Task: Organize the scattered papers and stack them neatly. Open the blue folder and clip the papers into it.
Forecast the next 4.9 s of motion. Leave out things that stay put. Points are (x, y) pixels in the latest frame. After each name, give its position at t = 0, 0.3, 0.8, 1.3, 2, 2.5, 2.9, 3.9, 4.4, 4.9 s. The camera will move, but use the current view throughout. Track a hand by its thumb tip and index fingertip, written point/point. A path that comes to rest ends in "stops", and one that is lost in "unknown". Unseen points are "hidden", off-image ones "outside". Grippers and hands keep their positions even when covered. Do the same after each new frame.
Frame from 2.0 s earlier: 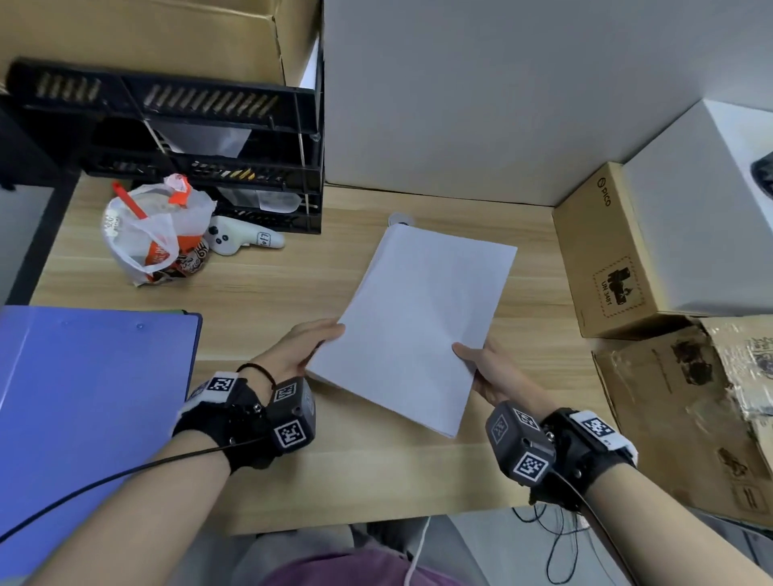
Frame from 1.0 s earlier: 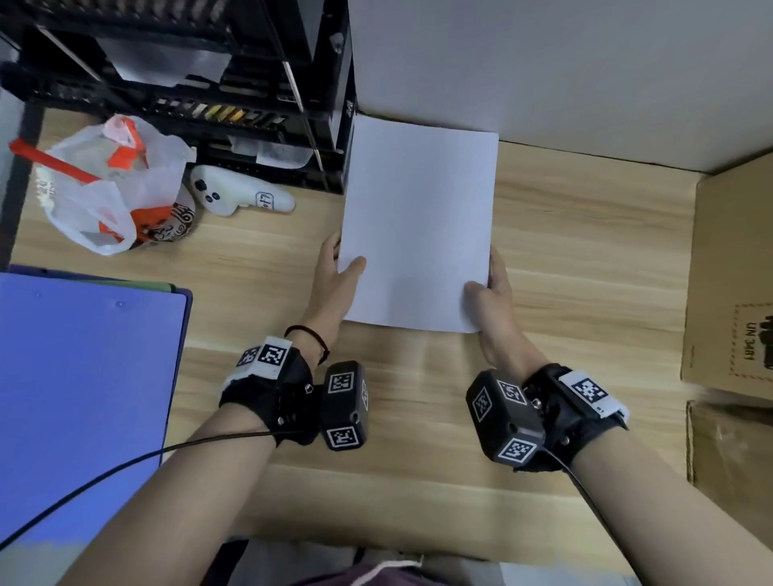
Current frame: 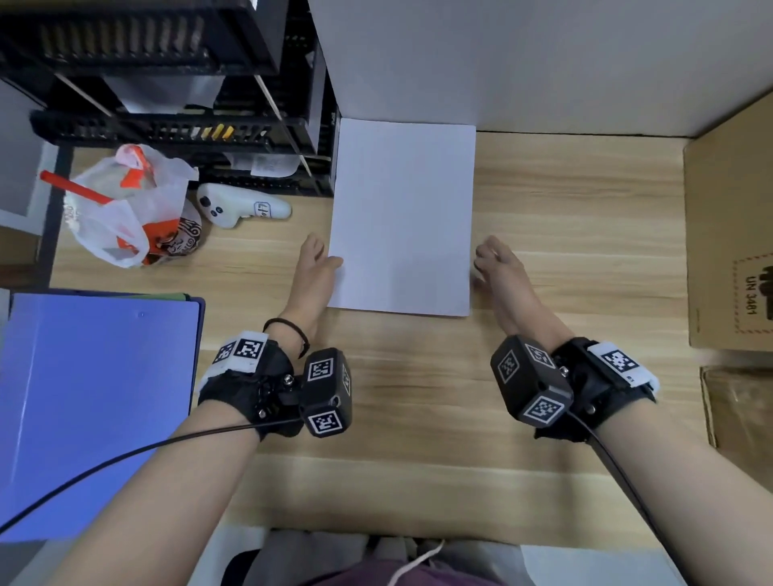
blue folder: (91, 408) (91, 408) (103, 404) (126, 423) (435, 460) (517, 440) (513, 462) (391, 512) (379, 443) (382, 428)
left hand: (339, 260)/(338, 237) (297, 311)/(301, 297) (59, 414)/(49, 391) (49, 433)/(47, 449) (395, 449)/(378, 424) (477, 447)/(445, 402) (458, 461)/(440, 419) (258, 444)/(285, 422) (303, 392)/(304, 350) (312, 346)/(320, 328)
right hand: (473, 264)/(487, 247) (486, 339)/(477, 327) (259, 390)/(246, 382) (227, 417)/(230, 403) (523, 478)/(526, 453) (590, 483)/(575, 470) (590, 501)/(596, 518) (378, 457)/(358, 446) (508, 438)/(497, 417) (516, 373)/(512, 370)

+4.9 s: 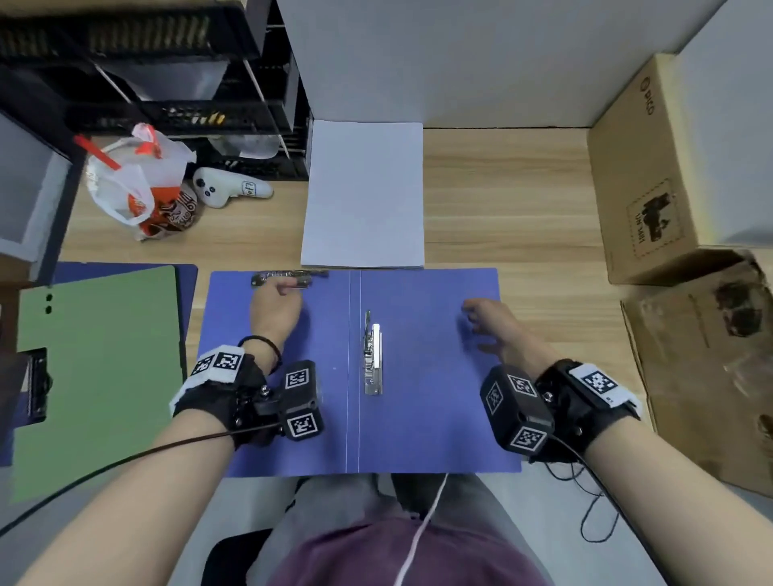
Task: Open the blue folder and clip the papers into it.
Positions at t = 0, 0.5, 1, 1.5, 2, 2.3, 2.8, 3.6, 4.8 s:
white paper sheets: hidden hidden hidden (368, 187) (371, 185) (369, 188) (423, 175) (470, 226) (440, 359)
left hand: (291, 293)/(298, 280) (380, 250)/(394, 238) (426, 229)/(403, 244) (410, 239)/(405, 244) (398, 236)/(398, 246) (393, 241)/(405, 244) (372, 216)/(366, 201) (379, 239)/(392, 230) (357, 312)/(366, 328)
right hand: (465, 306)/(461, 304) (436, 269)/(445, 258) (430, 264)/(430, 271) (423, 249)/(413, 244) (420, 236)/(413, 231) (409, 223)/(409, 230) (477, 251)/(465, 239) (536, 255)/(531, 278) (490, 354)/(504, 373)

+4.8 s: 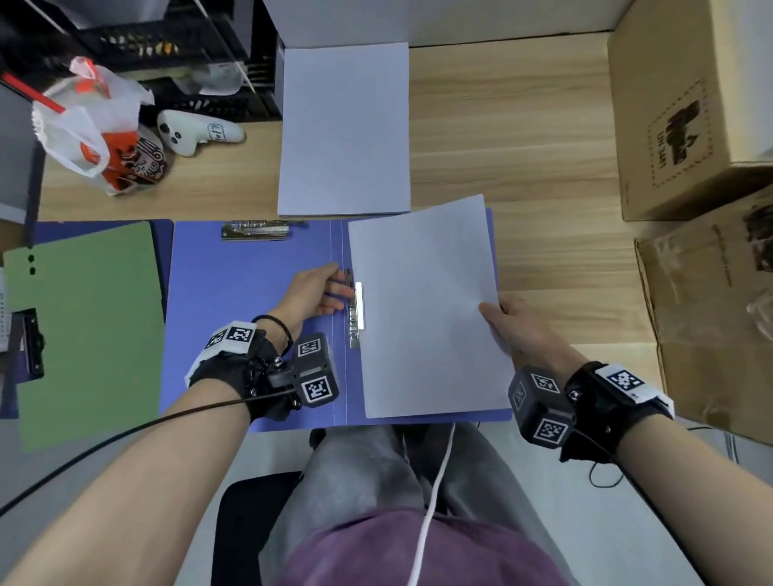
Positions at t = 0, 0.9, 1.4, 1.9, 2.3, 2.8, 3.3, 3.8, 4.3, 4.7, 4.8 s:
white paper sheets: hidden hidden hidden hidden hidden hidden (344, 123) (346, 123) (350, 116) (343, 186) (338, 236)
left hand: (338, 263)/(349, 279) (348, 321)/(343, 316) (356, 345)/(338, 325) (338, 293)/(339, 287) (327, 197)/(337, 191) (355, 194)/(369, 189) (363, 187)/(373, 187) (363, 183)/(372, 185) (309, 177)/(307, 161) (287, 203)/(296, 184) (279, 242)/(289, 221)
right hand: (482, 303)/(495, 322) (481, 320)/(487, 336) (479, 319)/(471, 326) (496, 305)/(494, 303) (436, 214)/(436, 203) (408, 197)/(409, 193) (389, 175)/(390, 160) (396, 165)/(406, 150) (408, 171)/(393, 155) (399, 215)/(386, 219) (392, 236)/(385, 239)

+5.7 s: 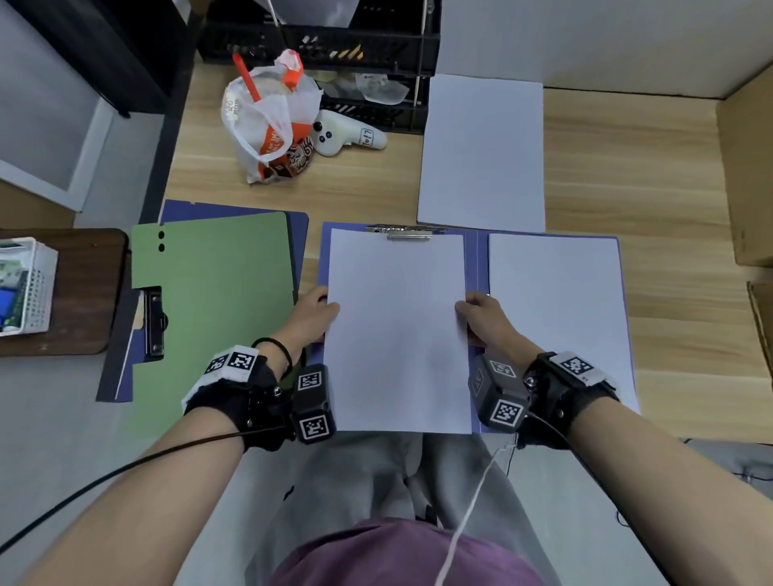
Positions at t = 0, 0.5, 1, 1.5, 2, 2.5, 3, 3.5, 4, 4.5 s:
blue folder: (476, 326) (476, 326) (476, 326) (476, 326) (476, 326) (476, 326) (476, 326) (476, 331) (491, 340) (564, 338)
white paper sheets: (397, 329) (394, 328) (394, 330) (394, 330) (394, 330) (394, 330) (394, 330) (393, 334) (473, 359) hidden
left hand: (336, 307)/(344, 300) (329, 292)/(344, 288) (413, 219)/(431, 217) (442, 233)/(455, 235) (389, 212)/(393, 217) (364, 225)/(364, 220) (366, 227)/(355, 221) (336, 284)/(332, 274) (466, 202)/(480, 212) (502, 284)/(508, 280)
right hand: (461, 309)/(463, 311) (467, 307)/(456, 307) (513, 292)/(500, 283) (506, 252)/(502, 270) (507, 250)/(503, 271) (506, 250)/(498, 272) (507, 259)/(500, 276) (481, 280)/(471, 284) (475, 223)/(450, 213) (653, 302)/(654, 292)

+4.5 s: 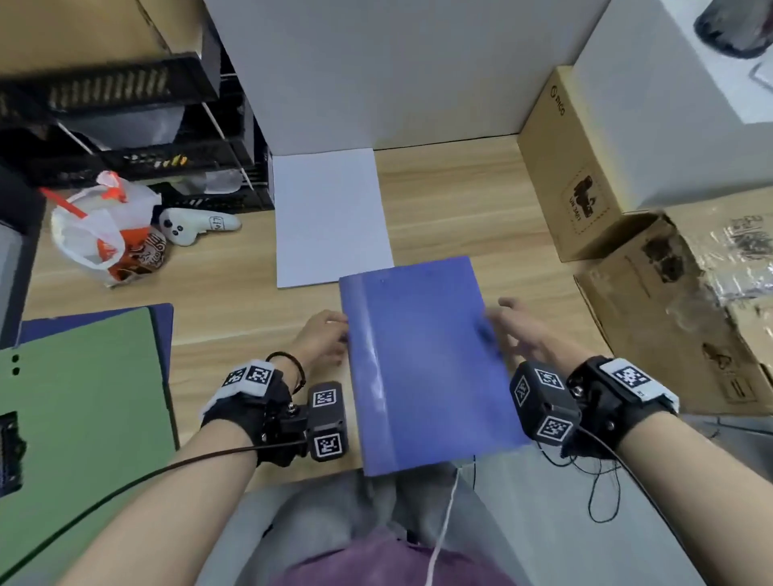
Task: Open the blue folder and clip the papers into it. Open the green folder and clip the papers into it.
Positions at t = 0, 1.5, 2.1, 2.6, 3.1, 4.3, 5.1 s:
blue folder: (429, 362) (481, 231) (479, 211) (484, 206) stops
green folder with black inside: (82, 423) (82, 423) (82, 423) (82, 423) (82, 423) (172, 394) (420, 289)
left hand: (349, 330)/(355, 324) (448, 247)/(430, 229) (450, 238)/(437, 219) (439, 254)/(440, 243) (221, 360)/(225, 350) (74, 450)/(59, 495) (430, 287)/(376, 255)
right hand: (480, 315)/(484, 305) (546, 287)/(542, 285) (521, 269)/(511, 273) (491, 286)/(479, 285) (319, 343)/(309, 346) (236, 387)/(234, 386) (476, 267)/(456, 270)

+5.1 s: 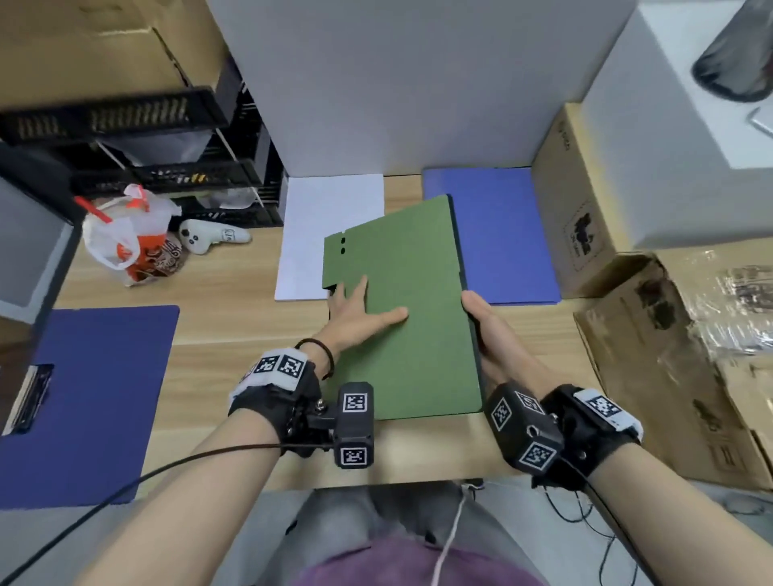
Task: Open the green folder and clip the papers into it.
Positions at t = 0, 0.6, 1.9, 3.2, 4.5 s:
green folder with black inside: (405, 314) (368, 321) (306, 408) stops
left hand: (407, 312)/(363, 277) (335, 290)/(332, 255) (182, 388)/(181, 358) (353, 266)/(349, 268) (363, 262)/(354, 272)
right hand: (454, 296)/(436, 298) (427, 310)/(418, 321) (430, 392)/(428, 375) (385, 273)/(374, 264) (392, 289)/(378, 290)

